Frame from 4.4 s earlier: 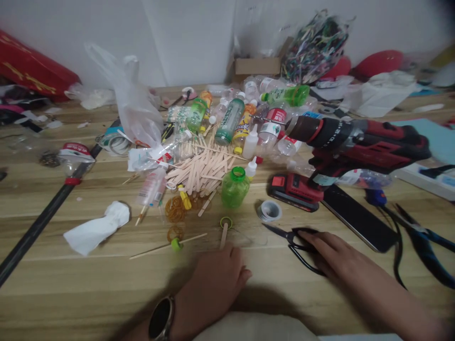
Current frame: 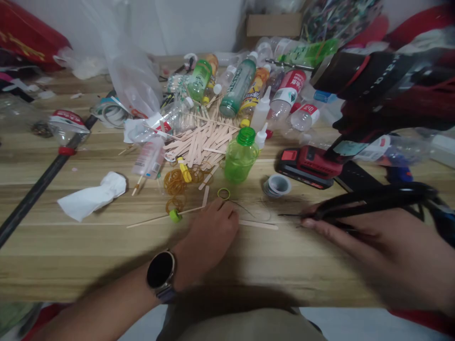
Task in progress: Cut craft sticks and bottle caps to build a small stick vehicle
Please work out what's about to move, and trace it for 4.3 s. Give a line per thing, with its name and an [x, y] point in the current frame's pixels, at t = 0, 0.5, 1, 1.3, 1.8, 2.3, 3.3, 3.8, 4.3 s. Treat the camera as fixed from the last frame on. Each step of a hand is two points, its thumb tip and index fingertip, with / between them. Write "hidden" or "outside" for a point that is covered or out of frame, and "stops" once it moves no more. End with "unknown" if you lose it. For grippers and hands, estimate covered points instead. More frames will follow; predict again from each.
black scissors: [323, 210] [307, 224] [296, 233] [283, 250] [280, 253] [286, 241] [258, 234] [255, 232] [253, 231]
wooden craft stick: [255, 224] [257, 241] [259, 243] [252, 242] [251, 241] [255, 241] [251, 241] [249, 240] [246, 237]
wooden craft stick: [205, 199] [203, 209] stops
left hand: [231, 220]/[229, 226] [231, 247]/[241, 254] [227, 249]/[235, 248] [224, 237]/[231, 241] [219, 241]/[226, 246] [225, 242]/[227, 243] unknown

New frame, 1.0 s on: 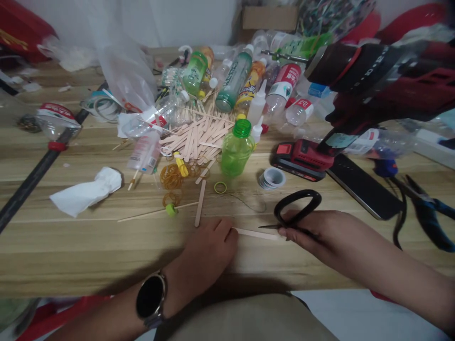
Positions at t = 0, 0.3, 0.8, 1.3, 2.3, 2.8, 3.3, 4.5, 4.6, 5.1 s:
black scissors: [290, 223] [277, 238] [274, 242] [281, 231] [253, 225] [251, 223] [249, 222] [249, 242] [250, 241] [247, 230]
wooden craft stick: [255, 234] [248, 232] [248, 232] [251, 232] [247, 231] [245, 231] [242, 229] [238, 232] [238, 232] [241, 242]
left hand: [224, 240]/[232, 239] [221, 228]/[228, 232] [217, 233]/[223, 237] [222, 234]/[224, 234] unknown
right hand: [283, 227]/[286, 233] [275, 242]/[275, 248] [269, 246]/[266, 249] [282, 234]/[280, 237] [278, 227]/[265, 234] [281, 227]/[265, 235] [280, 229]/[264, 236] [263, 232]/[260, 237] [267, 232]/[263, 238] [284, 246]/[268, 248]

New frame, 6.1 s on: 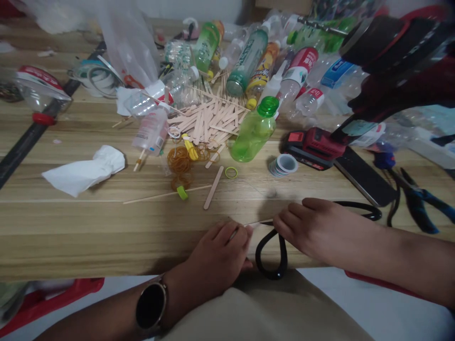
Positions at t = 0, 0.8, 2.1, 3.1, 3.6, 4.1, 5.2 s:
black scissors: [277, 233] [278, 235] [277, 236] [277, 239] [277, 238] [277, 237] [260, 213]
left hand: [251, 259]/[251, 230] [251, 258]/[252, 228] [255, 259]/[252, 228] [254, 261]/[252, 229] [252, 260]/[251, 228] [252, 262]/[253, 228] [227, 245]/[226, 229]
right hand: [289, 222]/[291, 232] [286, 225]/[288, 232] [285, 224]/[285, 228] [285, 225]/[287, 231] [284, 226]/[286, 231] [285, 225]/[286, 230] [282, 212]/[284, 219]

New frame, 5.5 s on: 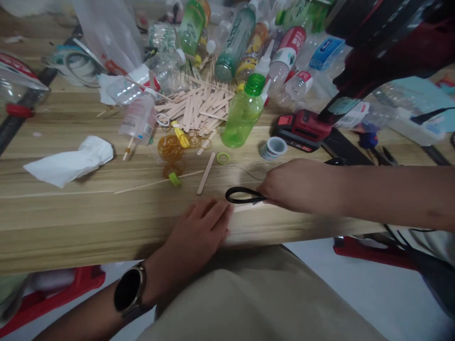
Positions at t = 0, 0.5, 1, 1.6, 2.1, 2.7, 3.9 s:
black scissors: [256, 197] [259, 196] [257, 202] [259, 199] [255, 203] [273, 202] [277, 207]
wooden craft stick: [249, 207] [254, 205] [251, 208] [247, 207] [242, 208] [252, 201] [257, 174]
left hand: [230, 229]/[232, 210] [245, 234]/[243, 217] [243, 235]/[244, 218] [227, 238]/[234, 223] [222, 228]/[226, 221] [237, 209]/[239, 211] [244, 196]/[250, 206]
right hand: [275, 192]/[274, 201] [276, 192]/[277, 198] [281, 196]/[279, 205] [285, 207]/[279, 216] [289, 213]/[276, 217] [271, 206]/[279, 224] [279, 210]/[262, 195]

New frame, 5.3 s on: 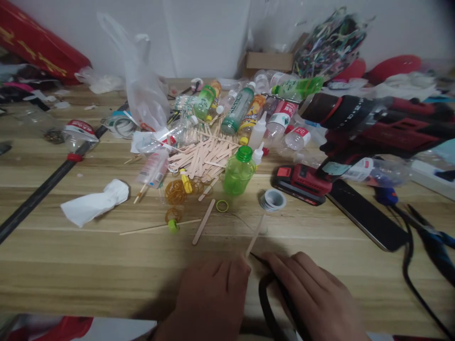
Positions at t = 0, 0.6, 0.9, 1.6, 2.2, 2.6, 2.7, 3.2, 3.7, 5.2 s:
black scissors: [273, 276] [277, 272] [272, 282] [261, 254] [256, 255] [258, 262] [260, 264] [260, 262] [260, 263] [261, 269]
wooden craft stick: [253, 240] [254, 244] [252, 244] [243, 227] [237, 228] [239, 232] [239, 232] [238, 236] stops
left hand: [233, 271]/[244, 268] [232, 274]/[242, 261] [224, 283]/[242, 275] [223, 259]/[231, 247] [211, 265]/[227, 254] [213, 265]/[227, 258] [210, 267]/[227, 256] [211, 271]/[228, 259] stops
right hand: [280, 280]/[260, 261] [256, 268]/[259, 307] [282, 281]/[256, 263] [241, 249]/[243, 286] [242, 251]/[244, 277] [241, 254]/[246, 290] [251, 262]/[244, 269] [251, 264]/[244, 271] [245, 267]/[245, 284] [250, 270]/[245, 279]

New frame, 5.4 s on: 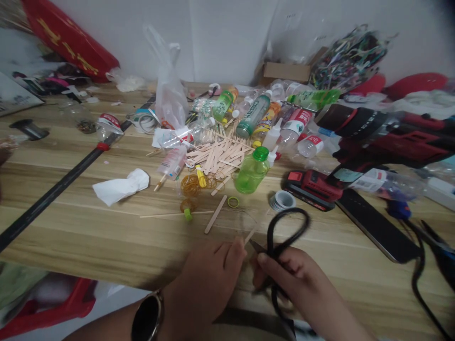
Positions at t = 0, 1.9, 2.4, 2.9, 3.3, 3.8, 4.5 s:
black scissors: [273, 259] [268, 247] [268, 247] [268, 247] [266, 249] [283, 259] [256, 271]
wooden craft stick: [252, 230] [236, 237] [238, 240] [219, 234] [224, 236] [230, 242] [238, 234]
left hand: [230, 256]/[244, 246] [235, 254]/[233, 262] [237, 258]/[232, 264] [227, 250]/[226, 257] [230, 245]/[241, 256] [222, 242]/[230, 275] [227, 250]/[232, 269]

